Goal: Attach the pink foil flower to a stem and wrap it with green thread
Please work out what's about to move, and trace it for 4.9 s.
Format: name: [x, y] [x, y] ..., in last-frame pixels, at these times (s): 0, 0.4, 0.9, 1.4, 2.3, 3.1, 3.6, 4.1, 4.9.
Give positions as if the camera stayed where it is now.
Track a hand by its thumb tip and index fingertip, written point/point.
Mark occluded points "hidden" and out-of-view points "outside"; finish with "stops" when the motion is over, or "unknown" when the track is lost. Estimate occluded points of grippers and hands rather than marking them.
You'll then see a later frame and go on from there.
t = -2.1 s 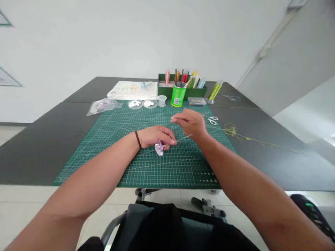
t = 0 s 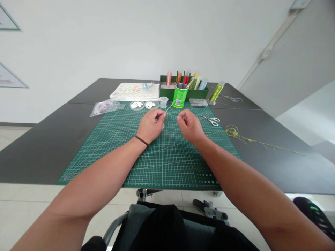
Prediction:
pink foil flower on a stem: [163, 123] [164, 127] [166, 130] [167, 138] [160, 149] [161, 127] [161, 124] [163, 128] [163, 130]
thin green wrapping thread: [173, 116] [174, 115] [174, 117] [175, 121] [175, 131] [172, 121] [176, 116] [177, 115] [177, 118]
left hand: [164, 115]/[165, 118] [165, 116]/[166, 118] [170, 118]/[169, 121] [177, 129]/[173, 130] [175, 148]/[172, 148] [165, 117]/[164, 120] [164, 111]/[163, 114] [169, 114]/[165, 117] [171, 117]/[167, 119]
right hand: [177, 117]/[180, 121] [177, 116]/[181, 119] [177, 116]/[179, 118] [174, 117]/[175, 120] [172, 121]/[174, 125] [176, 122]/[176, 123] [181, 115]/[179, 119] [182, 113]/[181, 117] [182, 119]/[181, 120]

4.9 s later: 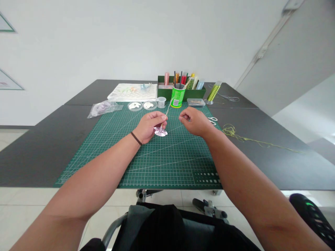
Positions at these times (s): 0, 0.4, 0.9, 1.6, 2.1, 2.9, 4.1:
pink foil flower on a stem: [161, 130] [162, 132] [163, 132] [164, 133] [165, 138] [159, 149] [159, 124]
thin green wrapping thread: [175, 118] [179, 134] [171, 120] [172, 120] [173, 122] [173, 130] [174, 113]
left hand: [169, 117]/[165, 120] [171, 119]/[166, 122] [171, 120]/[166, 122] [173, 120]/[168, 123] [176, 127]/[172, 130] [176, 147]/[172, 147] [163, 109]/[160, 113]
right hand: [181, 119]/[179, 120] [177, 112]/[172, 110] [170, 119]/[173, 122] [171, 120]/[174, 122] [170, 121]/[173, 122] [169, 121]/[174, 122] [181, 112]/[180, 116]

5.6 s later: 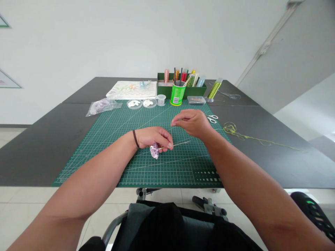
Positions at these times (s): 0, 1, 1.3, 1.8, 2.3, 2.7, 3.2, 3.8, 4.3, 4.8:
pink foil flower on a stem: [157, 150] [158, 124] [158, 124] [160, 126] [162, 128] [163, 130] [164, 131] [163, 143] [157, 150] [159, 134]
thin green wrapping thread: [172, 132] [173, 111] [174, 110] [172, 115] [181, 129] [171, 118] [173, 117] [173, 125] [172, 131] [171, 122]
left hand: [174, 149]/[171, 149] [163, 110]/[160, 113] [164, 108]/[160, 112] [165, 111]/[162, 114] [168, 115]/[164, 117] [171, 118]/[167, 120] [172, 117]/[169, 120] [177, 134]/[173, 136] [175, 149]/[172, 148] [167, 125]/[165, 126]
right hand: [169, 122]/[171, 125] [180, 109]/[178, 115] [181, 109]/[179, 114] [176, 116]/[176, 118] [193, 105]/[188, 99] [170, 115]/[173, 120] [173, 117]/[176, 118] [170, 121]/[172, 122] [169, 124]/[172, 125] [174, 117]/[173, 120]

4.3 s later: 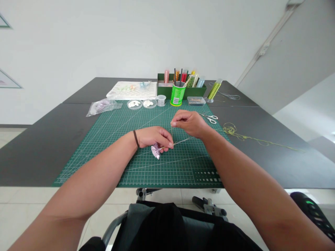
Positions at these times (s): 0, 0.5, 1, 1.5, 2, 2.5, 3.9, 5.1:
pink foil flower on a stem: [158, 151] [159, 134] [158, 125] [159, 128] [163, 140] [163, 150] [161, 126] [165, 132]
thin green wrapping thread: [172, 132] [171, 122] [174, 112] [175, 113] [173, 120] [173, 129] [176, 110] [170, 120]
left hand: [175, 149]/[172, 148] [167, 125]/[165, 126] [162, 111]/[160, 113] [166, 112]/[162, 116] [175, 128]/[171, 131] [179, 145]/[176, 146] [164, 111]/[162, 113] [167, 120]/[167, 123]
right hand: [169, 124]/[172, 126] [174, 117]/[173, 121] [180, 112]/[183, 115] [179, 112]/[183, 115] [173, 117]/[175, 119] [169, 120]/[170, 122] [183, 109]/[182, 110] [169, 118]/[172, 122]

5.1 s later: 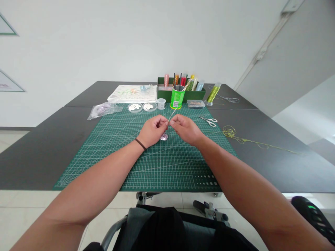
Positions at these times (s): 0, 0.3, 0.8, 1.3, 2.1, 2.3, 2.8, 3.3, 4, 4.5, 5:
left hand: [167, 123]/[167, 126] [169, 123]/[169, 126] [172, 122]/[169, 125] [174, 124]/[169, 128] [175, 126]/[171, 127] [175, 128]/[171, 125] [173, 124]/[170, 126] stops
right hand: [169, 122]/[172, 125] [170, 122]/[172, 123] [169, 119]/[171, 121] [169, 121]/[171, 122] [169, 123]/[172, 123] [168, 124]/[172, 124] [170, 121]/[172, 122] [172, 121]/[172, 121] [171, 121]/[173, 118] [170, 121]/[173, 122] [170, 121]/[172, 122]

